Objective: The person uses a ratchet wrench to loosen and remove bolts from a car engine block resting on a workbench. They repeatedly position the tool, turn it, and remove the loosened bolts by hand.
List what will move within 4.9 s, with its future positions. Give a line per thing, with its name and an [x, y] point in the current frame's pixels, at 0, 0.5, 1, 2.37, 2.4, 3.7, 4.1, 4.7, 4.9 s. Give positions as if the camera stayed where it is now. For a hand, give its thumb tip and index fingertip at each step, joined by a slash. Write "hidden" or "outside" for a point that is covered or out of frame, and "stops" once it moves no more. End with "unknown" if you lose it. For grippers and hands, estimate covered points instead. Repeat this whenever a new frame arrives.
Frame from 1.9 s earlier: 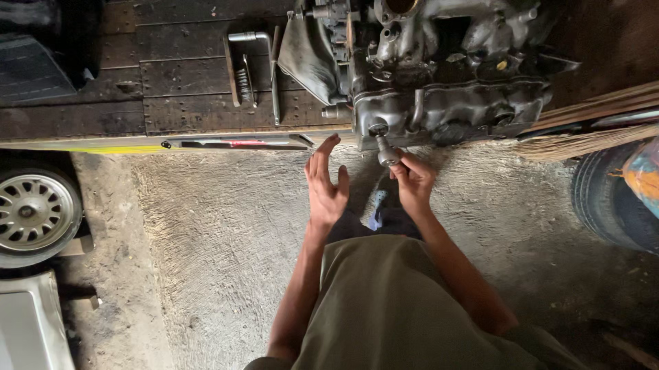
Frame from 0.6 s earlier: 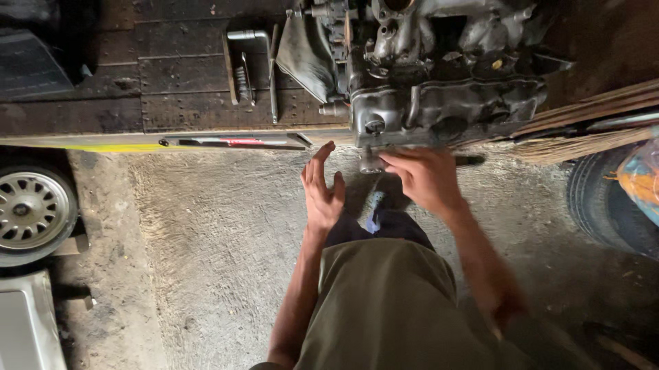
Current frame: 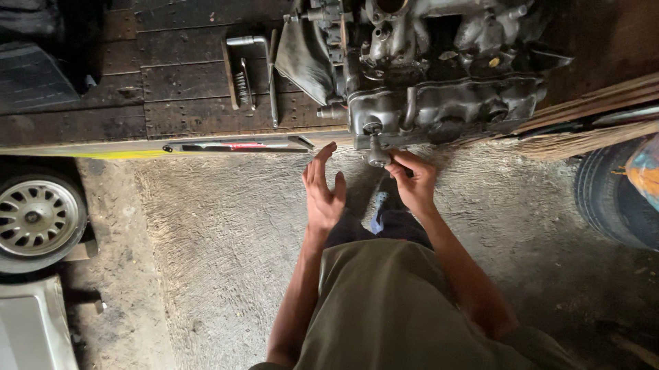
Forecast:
ratchet wrench with socket: [393, 164] [391, 161] [408, 135] [393, 163] [393, 163] [443, 187] stops
left hand: [337, 175]/[330, 147] [334, 176]/[324, 148] [336, 173]/[326, 146] [333, 179]/[317, 152] [333, 179]/[317, 152] [376, 150]/[376, 131] [381, 138]/[374, 137] [377, 135]/[366, 139] [382, 139]/[367, 132]
right hand: [387, 164]/[388, 151] [390, 160]/[386, 151] [388, 164]/[391, 156] [385, 160]/[385, 153] [384, 160]/[385, 153] [436, 183]/[432, 171] [433, 187]/[432, 176] [433, 184]/[434, 171] [434, 184]/[434, 170]

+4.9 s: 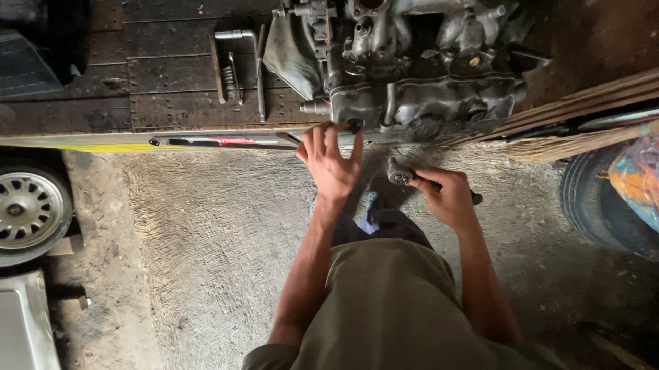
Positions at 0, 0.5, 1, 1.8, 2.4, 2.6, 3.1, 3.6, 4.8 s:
left hand: [360, 135]/[344, 129] [356, 135]/[339, 120] [357, 135]/[350, 137] [355, 132]/[351, 138] [357, 139]/[356, 139] [358, 140]/[357, 143] [358, 137]/[361, 151] [356, 139]/[362, 155] [355, 138]/[363, 156]

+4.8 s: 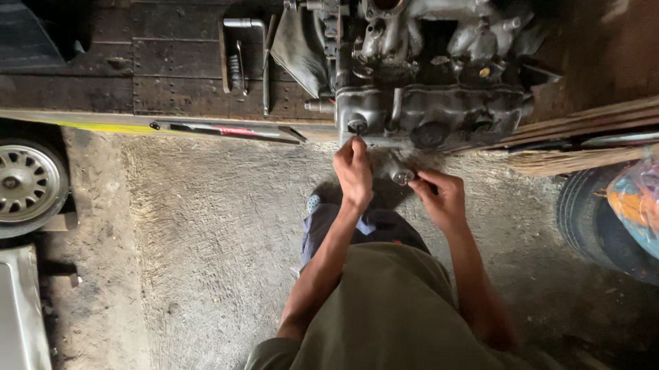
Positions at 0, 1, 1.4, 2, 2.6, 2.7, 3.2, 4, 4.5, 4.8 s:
ratchet wrench with socket: [420, 182] [401, 176] [372, 172] [361, 179] [400, 142] [397, 143] [398, 154] [371, 172] [407, 152] [406, 149]
left hand: [357, 138]/[364, 157] [340, 140]/[362, 152] [334, 149]/[349, 142] [332, 145]/[346, 138] [337, 140]/[352, 132] [338, 142]/[352, 132] [337, 151]/[350, 135] [339, 152]/[356, 141] [348, 157]/[359, 142] [357, 158]/[350, 144]
right hand: [411, 182]/[412, 173] [398, 178]/[401, 166] [371, 174]/[374, 164] [362, 171]/[365, 163] [383, 154]/[369, 144] [383, 154]/[368, 145] [383, 170]/[369, 159] [371, 172]/[371, 165] [389, 158]/[377, 152] [385, 164]/[374, 152]

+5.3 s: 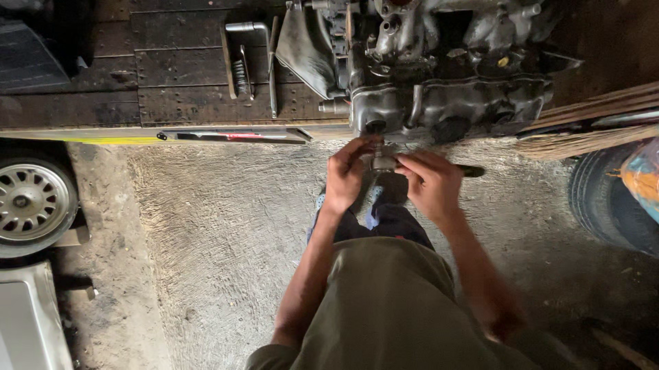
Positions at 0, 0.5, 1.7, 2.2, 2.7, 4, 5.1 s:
ratchet wrench with socket: [416, 166] [427, 149] [388, 172] [388, 173] [379, 176] [431, 152] [461, 177]
left hand: [359, 163]/[375, 138] [359, 154]/[375, 136] [351, 160]/[369, 139] [351, 161]/[370, 141] [352, 162]/[368, 141] [360, 155]/[370, 134] [378, 129]/[380, 133]
right hand: [402, 164]/[400, 156] [407, 162]/[400, 151] [387, 170]/[387, 163] [386, 172]/[386, 164] [375, 171]/[377, 162] [410, 162]/[395, 150] [450, 170]/[450, 161]

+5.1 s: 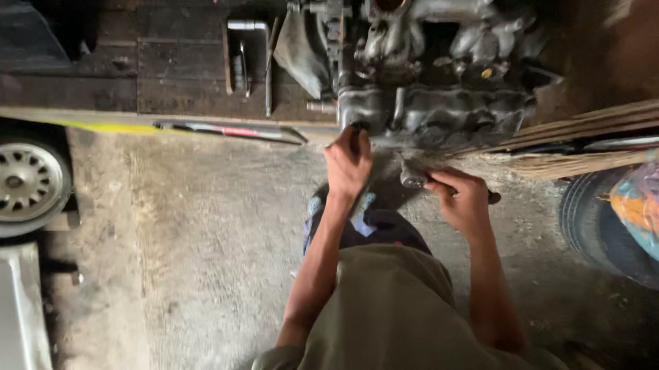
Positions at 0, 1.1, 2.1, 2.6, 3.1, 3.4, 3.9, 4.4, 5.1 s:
ratchet wrench with socket: [441, 187] [439, 165] [446, 142] [433, 161] [394, 174] [374, 171] [326, 164] [309, 159] [307, 153]
long bolt with washer: [358, 129] [365, 128] [368, 146] [370, 160] [363, 187] [315, 176] [213, 171] [191, 149] [195, 147]
left hand: [361, 133]/[363, 138] [355, 137]/[361, 135] [352, 169]/[367, 167] [358, 171]/[352, 178] [356, 185]/[355, 197] [333, 181]/[335, 194] [280, 168]/[289, 166] [272, 162]/[262, 147] [267, 162]/[269, 154]
right hand: [431, 180]/[431, 170] [431, 165]/[433, 154] [438, 139]/[439, 131] [437, 155]/[429, 148] [378, 171]/[374, 158] [357, 167]/[352, 161] [312, 156]/[310, 149] [294, 154]/[294, 143] [295, 145]/[293, 145]

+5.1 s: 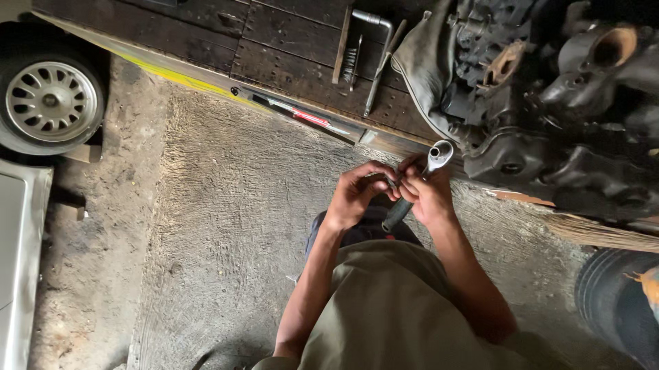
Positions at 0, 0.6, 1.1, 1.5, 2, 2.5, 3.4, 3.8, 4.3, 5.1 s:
ratchet wrench with socket: [420, 180] [416, 195] [412, 206] [409, 206] [416, 203] [443, 226] [462, 232] [473, 195] [459, 195] [463, 201]
long bolt with washer: [394, 183] [384, 157] [392, 178] [395, 175] [392, 168] [367, 145] stops
left hand: [388, 184]/[394, 177] [366, 178]/[378, 169] [375, 188]/[380, 179] [377, 179]/[382, 172] [372, 179]/[371, 162] [404, 214]/[410, 200] [409, 218]/[410, 200] [429, 218]/[431, 202] [428, 222]/[430, 204] [432, 213]/[435, 197]
right hand: [408, 167]/[406, 167] [400, 176]/[392, 175] [398, 190]/[392, 184] [397, 191]/[391, 185] [403, 189]/[396, 181] [430, 216]/[425, 204] [472, 228]/[454, 216] [471, 196]/[465, 191] [456, 198]/[455, 189] [471, 203]/[453, 189]

